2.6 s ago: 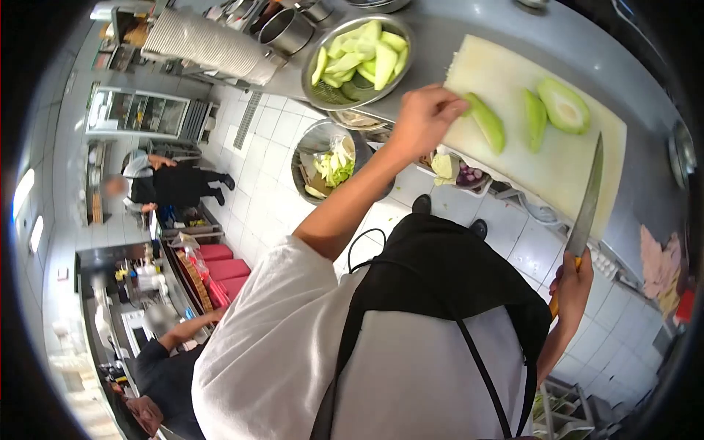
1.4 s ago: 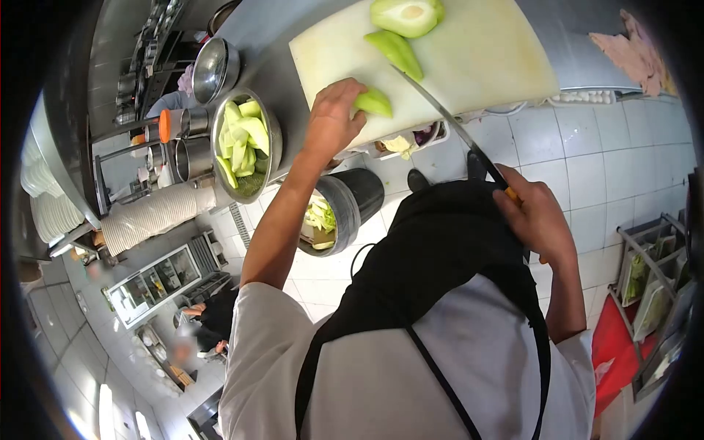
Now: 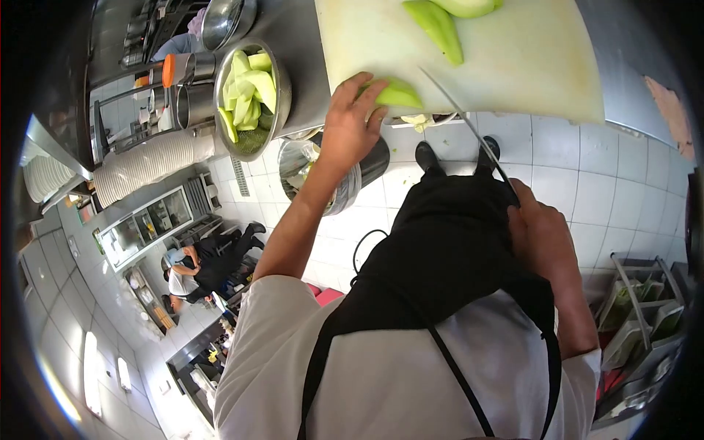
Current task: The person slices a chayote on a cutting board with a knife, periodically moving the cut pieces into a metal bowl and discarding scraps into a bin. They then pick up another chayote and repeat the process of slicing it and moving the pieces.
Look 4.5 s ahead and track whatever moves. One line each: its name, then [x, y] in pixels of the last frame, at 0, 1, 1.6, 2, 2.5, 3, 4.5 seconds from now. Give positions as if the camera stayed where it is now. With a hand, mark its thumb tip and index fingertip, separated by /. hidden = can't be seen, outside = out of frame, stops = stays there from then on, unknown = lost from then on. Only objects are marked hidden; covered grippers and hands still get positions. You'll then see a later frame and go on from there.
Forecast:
large knife with orange handle: [482, 143] [487, 122] [483, 119] [456, 133] [450, 128] [452, 133] [431, 82]
green chayote wedge: [395, 96] [371, 50] [372, 45] [362, 72] [359, 76] [365, 74] [366, 75]
left hand: [381, 109]/[385, 81] [362, 69]/[354, 51] [374, 73]/[353, 42] [342, 94]/[345, 72] [364, 93]/[351, 73] stops
right hand: [513, 211]/[514, 185] [508, 159]/[517, 166] [500, 156]/[505, 142] [499, 195]/[499, 167] [496, 192]/[493, 159] [502, 191]/[487, 148] [482, 128]/[469, 97]

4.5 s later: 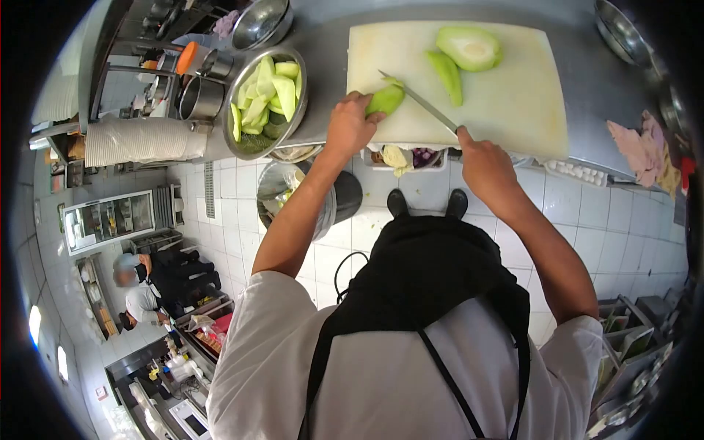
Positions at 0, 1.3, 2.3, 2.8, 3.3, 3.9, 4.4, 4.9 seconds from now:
large knife with orange handle: [438, 114] [516, 147] [513, 144] [498, 143] [512, 165] [492, 163] [486, 166] [478, 165]
green chayote wedge: [385, 101] hidden [374, 111] [374, 111] [378, 108] [371, 98] [373, 94] [399, 104]
small green chayote trimming: [394, 80] hidden [291, 158] [283, 189] hidden hidden hidden hidden
left hand: [382, 113]/[374, 98] [431, 89]/[429, 76] [282, 173]/[282, 166] [297, 180]/[279, 169] [356, 127]/[359, 101] [344, 124]/[346, 104] [365, 115]/[357, 93] [378, 97]/[353, 78]
right hand: [473, 154]/[464, 131] [518, 184]/[523, 166] [517, 173]/[517, 170] [503, 173]/[503, 173] [514, 197]/[514, 200] [499, 195]/[498, 196] [494, 198]/[494, 202] [489, 187]/[492, 201]

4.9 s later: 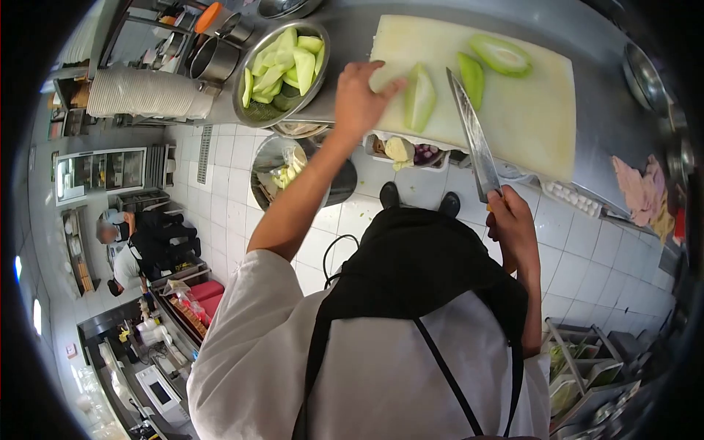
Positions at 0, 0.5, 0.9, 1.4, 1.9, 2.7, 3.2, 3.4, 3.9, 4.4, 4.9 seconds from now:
large knife with orange handle: [485, 170] [493, 164] [491, 171] [485, 164] [481, 162] [481, 166] [477, 168] [475, 166] [471, 168] [472, 170] [466, 165]
left hand: [399, 86]/[378, 64] [406, 101]/[410, 86] [405, 98]/[410, 84] [405, 98]/[408, 85] [406, 98]/[410, 85] [407, 99]/[411, 87] [406, 99]/[411, 86] [408, 98]/[413, 86] [408, 97]/[412, 85] [403, 98]/[407, 91] [403, 100]/[407, 92]
right hand: [492, 193]/[493, 208] [501, 188]/[502, 203] [500, 196]/[502, 210] [496, 194]/[502, 206] [491, 187]/[495, 207] [489, 190]/[492, 206] [485, 190]/[483, 205] [484, 188]/[481, 205] [480, 187]/[477, 202] [482, 189]/[481, 205] [472, 184]/[473, 199]

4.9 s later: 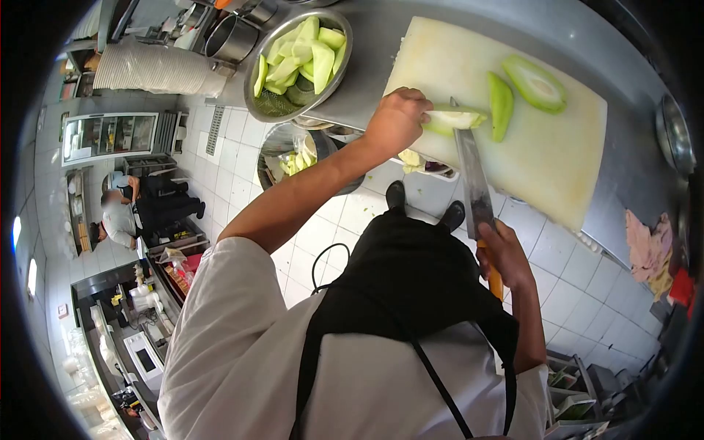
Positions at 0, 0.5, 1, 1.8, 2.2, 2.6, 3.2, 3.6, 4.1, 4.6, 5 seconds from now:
large knife with orange handle: [477, 200] [475, 205] [472, 207] [457, 197] [458, 199] [486, 184] [472, 175] [468, 188] [479, 205] [487, 205] [514, 208]
green chayote wedge: [449, 121] [447, 121] [445, 122] [446, 123] [445, 120] [449, 96] [444, 97] [445, 74] [421, 74] stops
pale strip of chayote core: hidden hidden hidden hidden hidden hidden [409, 107] [409, 107] [365, 113] hidden hidden
left hand: [423, 118]/[429, 109] [420, 117]/[424, 110] [418, 117]/[419, 112] [410, 121]/[415, 114] [464, 129]/[483, 116] [467, 96]/[479, 82] [449, 90]/[459, 75] [432, 69]/[444, 39] [361, 90]/[361, 83] [257, 184]/[253, 186] [410, 73]/[387, 45]
right hand: [480, 222]/[478, 236] [482, 222]/[479, 236] [477, 223]/[474, 237] [463, 212]/[463, 224] [464, 216]/[464, 231] [489, 202]/[496, 214] [473, 195]/[482, 203] [472, 205]/[480, 217] [483, 233]/[488, 248] [490, 233]/[492, 243] [513, 233]/[508, 248]

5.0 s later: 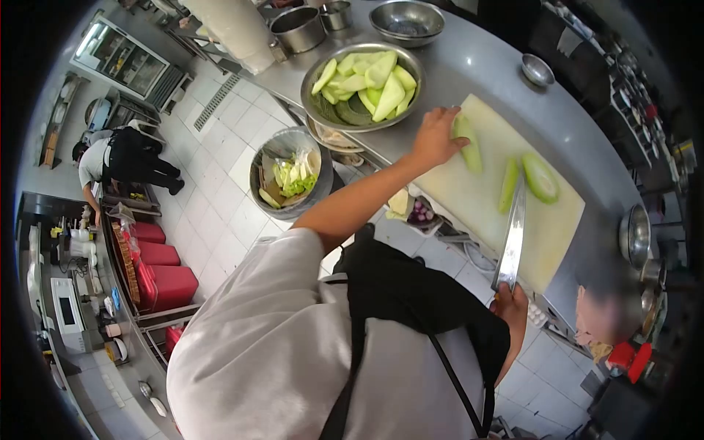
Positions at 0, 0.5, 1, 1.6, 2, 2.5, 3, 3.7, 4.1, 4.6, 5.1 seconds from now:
large knife with orange handle: [509, 262] [514, 265] [526, 274] [519, 318] [514, 290] [495, 281] [498, 270] [498, 257] [498, 252] [502, 252] [503, 256]
green chayote wedge: [469, 144] [444, 135] [383, 69] stops
green chayote wedge: [508, 185] [508, 185] [508, 185] [508, 202] [473, 160] [476, 155] [482, 166] stops
left hand: [464, 140]/[457, 111] [429, 118]/[421, 110] [439, 138]/[438, 107] [501, 196]/[515, 200] [484, 155]/[486, 149] [466, 170]/[468, 142] [469, 164]/[476, 152] stops
right hand: [505, 280]/[498, 291] [510, 282]/[503, 291] [520, 291]/[512, 300] [511, 329]/[502, 338] [507, 306]/[498, 316] [490, 300]/[485, 309] [498, 281]/[488, 289] [499, 265]/[490, 271] [498, 259]/[491, 266] [503, 256]/[497, 266] [503, 257]/[499, 266]

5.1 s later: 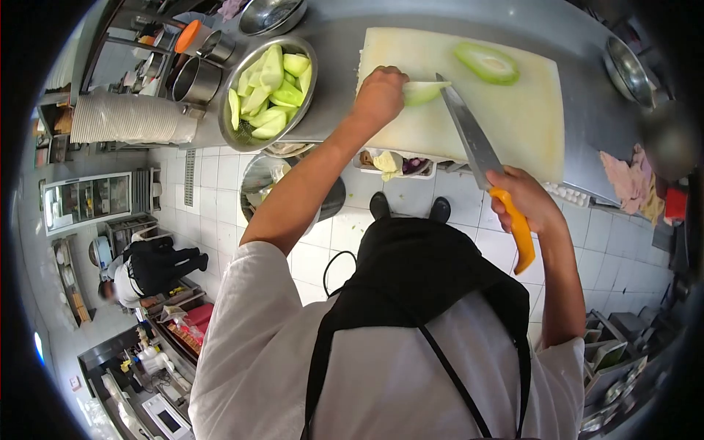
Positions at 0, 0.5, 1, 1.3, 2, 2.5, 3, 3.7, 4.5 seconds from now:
large knife with orange handle: [486, 170] [478, 163] [478, 168] [472, 161] [466, 157] [458, 155] [461, 162] [450, 163] [446, 164]
left hand: [395, 92]/[405, 82] [401, 94]/[404, 80] [401, 98]/[406, 84] [398, 94]/[400, 83] [396, 95]/[398, 85] [396, 96]/[399, 87] [385, 96]/[386, 93] [383, 101]/[384, 98] [387, 105]/[386, 95]
right hand: [486, 172]/[490, 183] [480, 169]/[484, 180] [479, 173]/[482, 182] [473, 165]/[477, 175] [469, 164]/[472, 176] [462, 164]/[462, 177] [465, 167]/[464, 179] [455, 173]/[458, 187] [451, 175]/[455, 188]

